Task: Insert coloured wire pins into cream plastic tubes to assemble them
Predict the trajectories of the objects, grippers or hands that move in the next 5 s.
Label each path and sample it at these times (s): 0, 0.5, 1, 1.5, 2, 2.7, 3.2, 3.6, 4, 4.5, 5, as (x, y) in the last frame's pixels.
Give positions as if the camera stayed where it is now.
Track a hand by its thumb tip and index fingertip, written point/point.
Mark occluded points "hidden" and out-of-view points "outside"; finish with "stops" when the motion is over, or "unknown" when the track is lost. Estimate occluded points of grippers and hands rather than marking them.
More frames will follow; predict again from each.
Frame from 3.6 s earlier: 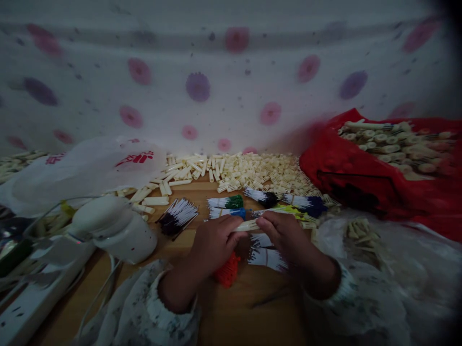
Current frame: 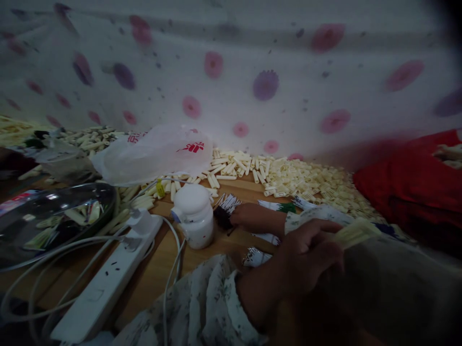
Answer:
cream slotted plastic tube: (352, 235) (289, 221) (300, 217) (308, 223) (324, 250) (327, 254) (340, 243) (338, 244) (333, 241) (331, 239) (277, 198)
black-tipped wire pin: hidden hidden (317, 246) (320, 253) (350, 260) (430, 281) hidden hidden hidden hidden hidden
left hand: (349, 246)/(343, 232) (313, 223)/(301, 232) (324, 230)/(311, 230) (333, 241)/(321, 238) (348, 253)/(322, 254) (348, 255)/(325, 258) (344, 250)/(319, 244) (343, 252)/(317, 247) (337, 248)/(312, 241) (333, 245)/(307, 238) (282, 204)/(278, 202)
right hand: (240, 221)/(237, 230) (275, 196)/(270, 194) (317, 232)/(320, 222) (341, 235)/(336, 228) unknown

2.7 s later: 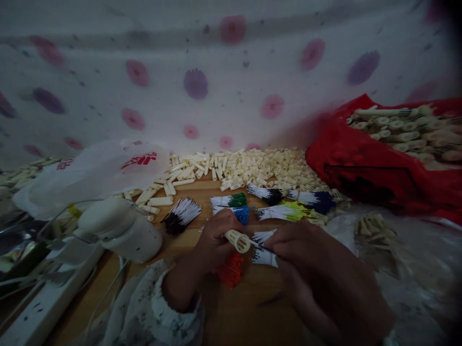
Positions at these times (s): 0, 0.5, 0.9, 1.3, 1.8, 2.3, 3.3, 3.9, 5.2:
cream slotted plastic tube: (238, 240) (242, 227) (247, 228) (247, 226) (247, 224) (211, 195) (222, 204) (236, 222) (228, 233)
blue-tipped wire pin: hidden hidden hidden hidden hidden hidden hidden (248, 226) (256, 247)
left hand: (249, 237)/(243, 244) (241, 233)/(241, 231) (249, 235)/(242, 234) (248, 231)/(240, 229) (248, 229)/(238, 227) (214, 200)/(214, 199) (226, 211)/(229, 208) (244, 229)/(239, 239) (241, 224)/(241, 233)
right hand: (285, 258)/(269, 255) (263, 232)/(252, 228) (267, 228)/(262, 231) (261, 224)/(259, 228) (261, 223)/(257, 228) (250, 197)/(245, 199) unknown

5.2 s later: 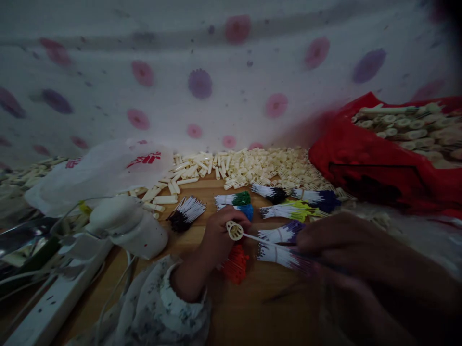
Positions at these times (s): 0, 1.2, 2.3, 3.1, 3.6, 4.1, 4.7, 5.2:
cream slotted plastic tube: (234, 230) (251, 222) (219, 202) (240, 218) (241, 219) (238, 219) (233, 219) (228, 229)
green-tipped wire pin: hidden hidden hidden hidden hidden (249, 198) (256, 219) (257, 226)
left hand: (247, 221)/(247, 229) (253, 227)/(250, 224) (223, 202)/(225, 203) (236, 215)/(240, 210) (236, 216)/(240, 210) unknown
right hand: (312, 280)/(314, 274) (268, 224)/(264, 226) (249, 194)/(246, 196) (236, 200)/(238, 195) (236, 201)/(238, 196) (269, 199)/(269, 203) (265, 218)/(257, 214) (281, 221)/(276, 220)

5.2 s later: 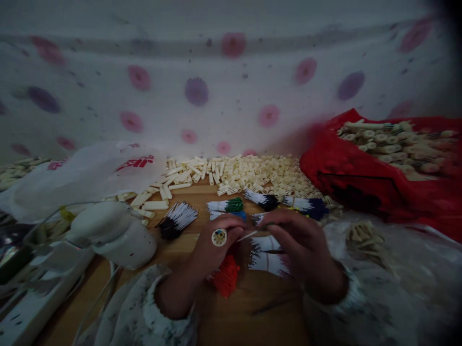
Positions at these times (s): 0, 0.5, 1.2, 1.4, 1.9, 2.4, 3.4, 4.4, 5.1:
cream slotted plastic tube: (219, 237) (225, 236) (227, 235) (228, 237) (241, 228) (244, 227) (210, 205) (222, 219) (226, 224)
green-tipped wire pin: (248, 235) (250, 249) (251, 248) (245, 242) hidden hidden hidden hidden hidden
left hand: (241, 226)/(245, 230) (237, 224)/(238, 232) (239, 226)/(238, 233) (241, 226)/(240, 232) (236, 232)/(243, 217) (241, 230)/(241, 221) (222, 213)/(218, 218) (218, 226)/(221, 228) (240, 230)/(239, 232)
right hand: (272, 230)/(267, 229) (265, 263)/(255, 262) (265, 265)/(257, 265) (258, 255)/(248, 254) (262, 233)/(255, 233) (258, 229)/(253, 231) (230, 235)/(231, 236) (257, 228)/(254, 232) (250, 231)/(244, 218)

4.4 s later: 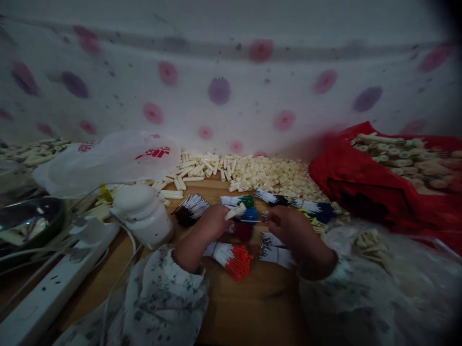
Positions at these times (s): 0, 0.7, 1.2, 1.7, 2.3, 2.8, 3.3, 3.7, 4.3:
cream slotted plastic tube: (235, 211) (244, 214) (245, 216) (248, 219) (255, 227) (262, 223) stops
maroon-tipped wire pin: (253, 222) (262, 220) (263, 221) (295, 222) (282, 226) hidden hidden hidden hidden
left hand: (231, 218)/(233, 220) (257, 221)/(255, 223) (259, 222)/(257, 224) (263, 222)/(252, 224) (266, 224)/(260, 230) (264, 228)/(257, 227) (266, 224)/(255, 221) (264, 224)/(252, 218) (261, 220)/(253, 219)
right hand: (269, 223)/(266, 226) (267, 222)/(261, 211) (266, 221)/(263, 218) (336, 240)/(340, 223) (289, 236)/(286, 231) (278, 225)/(275, 225) (273, 222)/(270, 224) (274, 222)/(268, 223) (274, 221)/(272, 225)

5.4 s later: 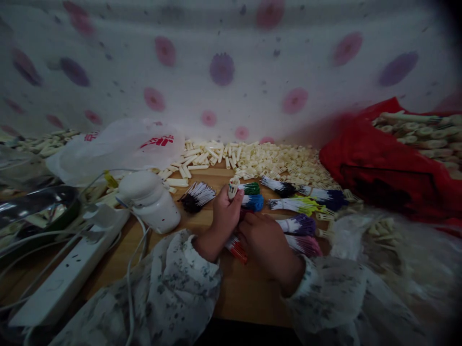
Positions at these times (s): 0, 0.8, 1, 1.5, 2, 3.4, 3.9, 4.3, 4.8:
cream slotted plastic tube: (233, 188) (241, 193) (259, 208) (253, 204) (248, 207) (268, 209) (269, 208) (268, 204) (283, 261)
orange-tipped wire pin: hidden (250, 220) (254, 217) (270, 205) (307, 212) hidden hidden hidden hidden
left hand: (242, 191)/(239, 197) (251, 195)/(248, 199) (265, 214)/(259, 217) (265, 208)/(262, 212) (260, 205)/(254, 212) (266, 212)/(269, 205) (267, 211)/(265, 201) (269, 209)/(266, 205) (278, 243)/(292, 249)
right hand: (242, 232)/(241, 232) (263, 217)/(261, 221) (273, 211)/(269, 214) (273, 206)/(268, 202) (346, 231)/(341, 235) (286, 214)/(280, 214) (285, 211)/(278, 214) (312, 219)/(304, 219) (305, 246)/(304, 244)

